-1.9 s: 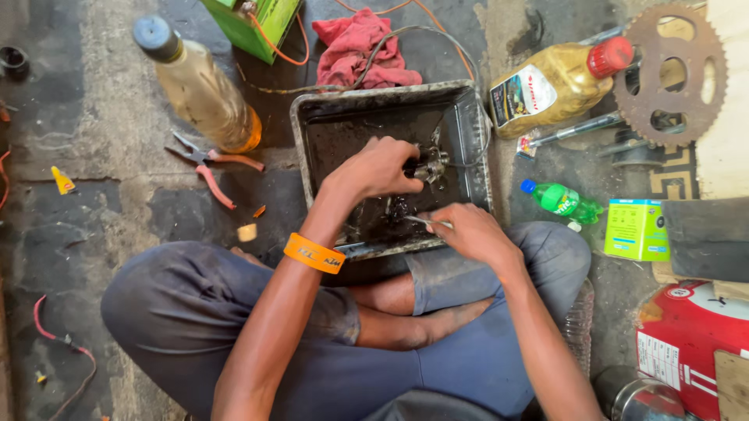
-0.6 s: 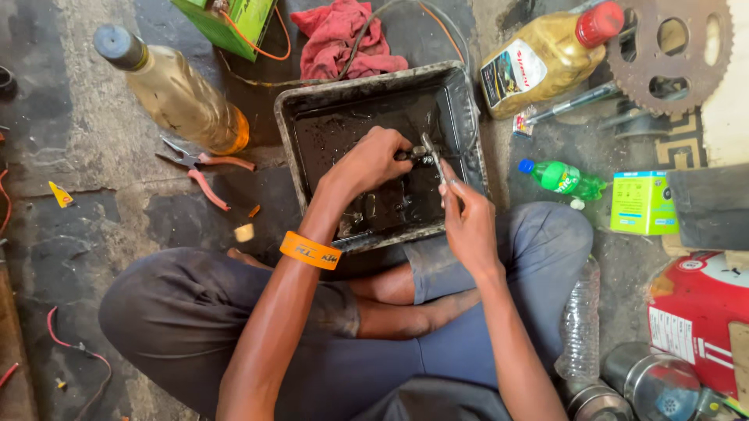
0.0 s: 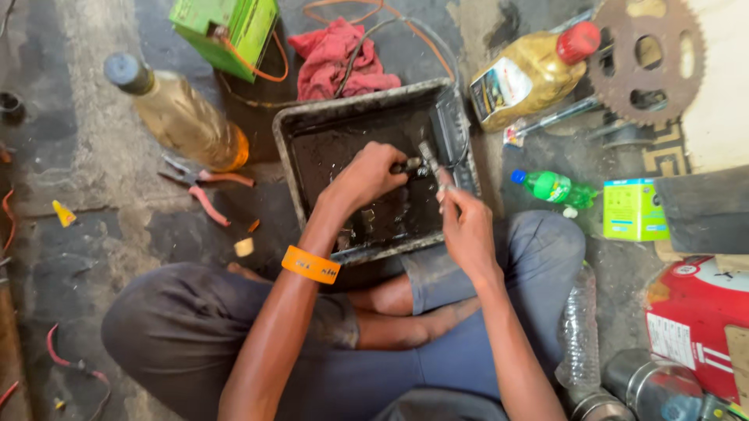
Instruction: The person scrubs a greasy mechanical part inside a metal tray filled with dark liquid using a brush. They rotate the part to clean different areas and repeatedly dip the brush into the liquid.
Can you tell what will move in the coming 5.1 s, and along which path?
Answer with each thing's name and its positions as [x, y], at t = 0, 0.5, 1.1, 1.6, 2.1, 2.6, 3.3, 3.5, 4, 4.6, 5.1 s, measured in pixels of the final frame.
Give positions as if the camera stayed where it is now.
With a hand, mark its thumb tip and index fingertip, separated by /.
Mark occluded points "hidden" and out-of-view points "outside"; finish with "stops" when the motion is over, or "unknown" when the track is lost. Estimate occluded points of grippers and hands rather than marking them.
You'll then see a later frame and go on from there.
ring-shaped stator with cable: [410, 165] [384, 158] [380, 167] [376, 167] [378, 171] [379, 173] [380, 171] [380, 169] [385, 172] [380, 172] [378, 174]
toothbrush: [439, 175] [425, 221] [408, 197] [426, 187] [425, 176] [399, 186] [397, 178] [392, 178] [390, 192] [405, 199] [408, 206]
left hand: [404, 179]/[405, 168] [357, 156]/[353, 139] [350, 154]/[349, 140] [351, 154]/[350, 137] [357, 158]/[348, 134] [359, 157]/[343, 149] [343, 156]/[342, 148] [341, 156]/[343, 150] [344, 155]/[344, 148] [346, 157]/[345, 151] [345, 163]/[343, 156]
right hand: [447, 196]/[444, 182] [436, 221]/[430, 221] [423, 199]/[408, 191] [438, 202]/[427, 190] [431, 192]/[422, 181] [416, 197]/[409, 189] [407, 188]/[396, 168] [406, 187]/[394, 170] [396, 202]/[385, 186] [410, 210]/[406, 204] [420, 215]/[420, 214]

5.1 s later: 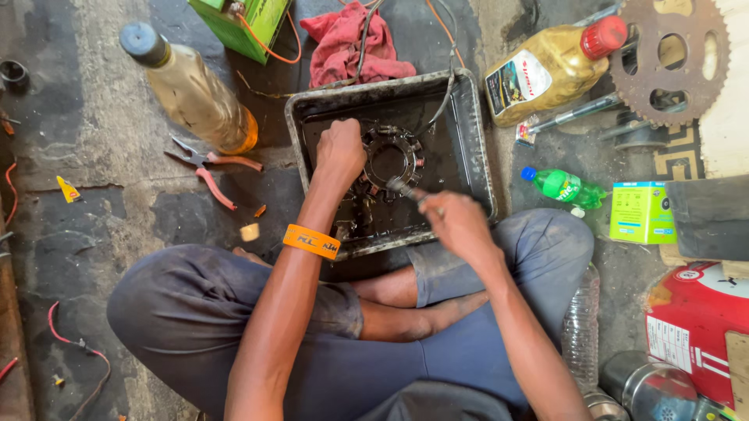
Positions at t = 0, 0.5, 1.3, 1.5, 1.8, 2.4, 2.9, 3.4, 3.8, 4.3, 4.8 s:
ring-shaped stator with cable: [387, 161] [396, 158] [394, 144] [393, 138] [395, 141] [397, 141] [397, 137] [428, 146] [422, 146] [415, 154] [385, 153]
toothbrush: [417, 195] [440, 212] [437, 190] [442, 178] [439, 177] [446, 171] [447, 179] [474, 187] [444, 163] [450, 173] [441, 193]
left hand: [354, 148]/[353, 141] [391, 171]/[395, 163] [404, 191]/[396, 163] [412, 184]/[399, 158] [407, 188]/[406, 163] [410, 184]/[407, 171] [411, 177]/[406, 166] [430, 160]/[416, 154] [427, 155]/[418, 151] [421, 154]/[406, 152] [392, 132]/[382, 129]
right hand: [428, 206]/[428, 204] [450, 218]/[451, 209] [448, 198]/[439, 182] [448, 192]/[440, 176] [448, 189]/[440, 173] [450, 191]/[440, 174] [457, 195]/[455, 192] [481, 206]/[475, 191] [452, 184]/[446, 156] [456, 187]/[447, 160] [453, 206]/[448, 199]

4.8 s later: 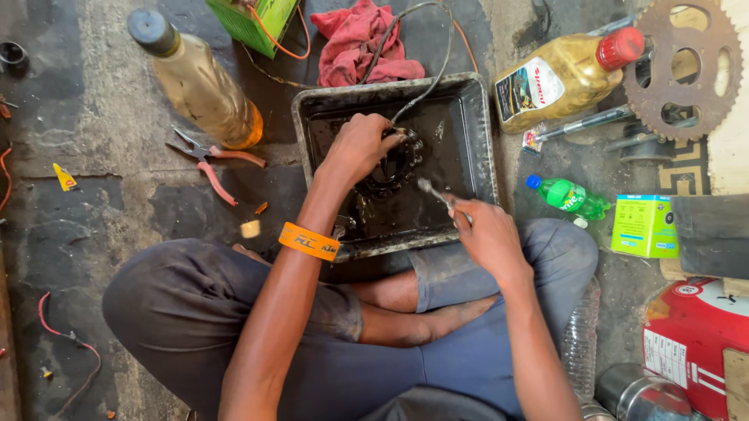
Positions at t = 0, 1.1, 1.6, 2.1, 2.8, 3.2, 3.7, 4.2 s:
ring-shaped stator with cable: [390, 158] [388, 165] [391, 171] [390, 171] [413, 169] [391, 169] [391, 161] [391, 158]
toothbrush: [445, 201] [415, 158] [420, 173] [422, 169] [438, 167] [444, 216] [414, 190] [416, 179]
left hand: [399, 137]/[389, 133] [382, 149]/[377, 140] [382, 147]/[375, 144] [382, 145]/[372, 147] [412, 162]/[405, 157] [393, 138]/[376, 119] [374, 142]/[361, 133] [380, 130]/[371, 138]
right hand: [457, 215]/[451, 207] [424, 177]/[418, 152] [429, 186]/[423, 177] [427, 181]/[420, 158] [445, 188]/[439, 173] [459, 220]/[456, 213] [424, 202]/[423, 196] [416, 192]/[409, 178]

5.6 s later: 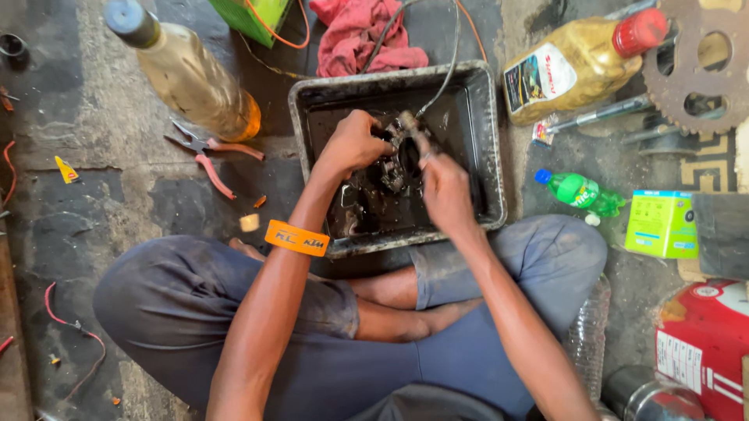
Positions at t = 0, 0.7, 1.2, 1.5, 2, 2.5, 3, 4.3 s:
ring-shaped stator with cable: [400, 152] [423, 157] [423, 143] [419, 146] [423, 147] [439, 156] [421, 184] [400, 138]
toothbrush: [421, 143] [446, 155] [455, 159] [487, 168] [461, 163] [435, 217] [443, 220] [438, 170]
left hand: [388, 152]/[379, 143] [413, 151]/[414, 149] [412, 149]/[412, 148] [400, 145]/[399, 143] [406, 143]/[409, 139] [435, 171]/[435, 165] [405, 222]/[405, 209] [395, 165]/[399, 162]
right hand: [426, 170]/[420, 146] [457, 170]/[447, 146] [461, 175]/[453, 156] [493, 188]/[486, 170] [468, 182]/[464, 160] [444, 224]/[445, 217] [452, 227]/[453, 220] [448, 176]/[445, 176]

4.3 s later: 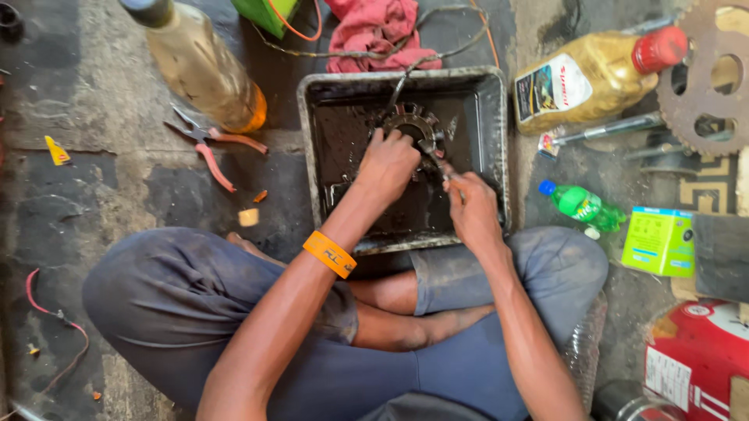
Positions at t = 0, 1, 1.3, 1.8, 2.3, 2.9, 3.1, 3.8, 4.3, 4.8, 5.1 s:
ring-shaped stator with cable: [408, 136] [412, 145] [406, 140] [406, 150] [409, 145] [412, 143] [411, 144] [407, 149] [406, 154] [418, 140] [420, 137]
toothbrush: [446, 171] [452, 203] [452, 165] [423, 155] [417, 153] [404, 166] [409, 171] [422, 158] [440, 215] [441, 139] [449, 155]
left hand: [402, 163]/[406, 161] [398, 156]/[399, 147] [381, 142]/[368, 125] [367, 134]/[364, 126] [365, 136]/[363, 117] [377, 140]/[367, 122] [379, 142]/[371, 120] [377, 147]/[375, 119] [393, 147]/[385, 107] [420, 139]/[415, 125] [420, 140]/[410, 114]
right hand: [456, 178]/[452, 178] [458, 218]/[460, 213] [464, 181]/[461, 172] [431, 172]/[423, 159] [424, 183]/[417, 178] [425, 173]/[419, 174] [424, 176]/[416, 156] [426, 178]/[419, 170] [446, 219]/[442, 209] [450, 166]/[444, 139] [454, 178]/[446, 152]

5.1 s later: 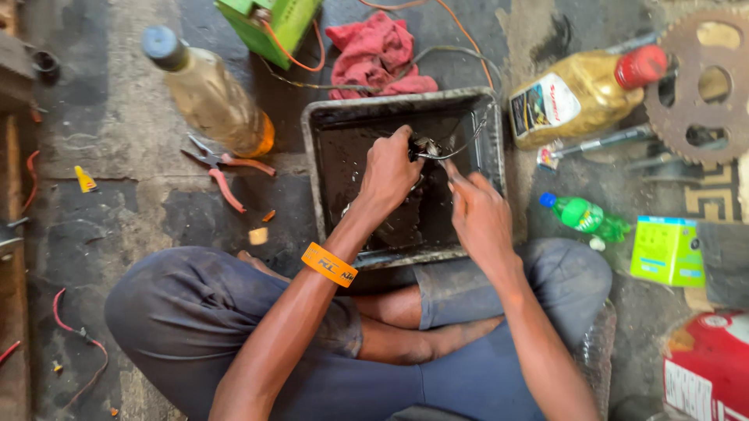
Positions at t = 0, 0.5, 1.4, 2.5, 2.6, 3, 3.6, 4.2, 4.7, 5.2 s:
ring-shaped stator with cable: [421, 154] [398, 163] [391, 158] [409, 161] [411, 162] [426, 168] [432, 159] [436, 164] [408, 165] [429, 159]
toothbrush: [449, 170] [446, 210] [435, 166] [452, 187] [469, 170] [454, 176] [462, 185] [463, 193] [439, 228] [452, 210]
left hand: [421, 157]/[411, 133] [392, 154]/[381, 125] [399, 187]/[405, 169] [397, 169]/[400, 147] [412, 178]/[400, 163] [424, 172]/[415, 170] [421, 167]/[422, 154] [420, 167]/[426, 155] [402, 166]/[398, 163] [423, 171]/[415, 166]
right hand: [455, 192]/[446, 168] [458, 220]/[455, 218] [449, 183]/[440, 160] [464, 200]/[458, 201] [477, 187]/[470, 166] [456, 184]/[447, 161] [469, 188]/[457, 169] [462, 189]/[451, 169] [439, 232]/[443, 233] [467, 219]/[458, 214]

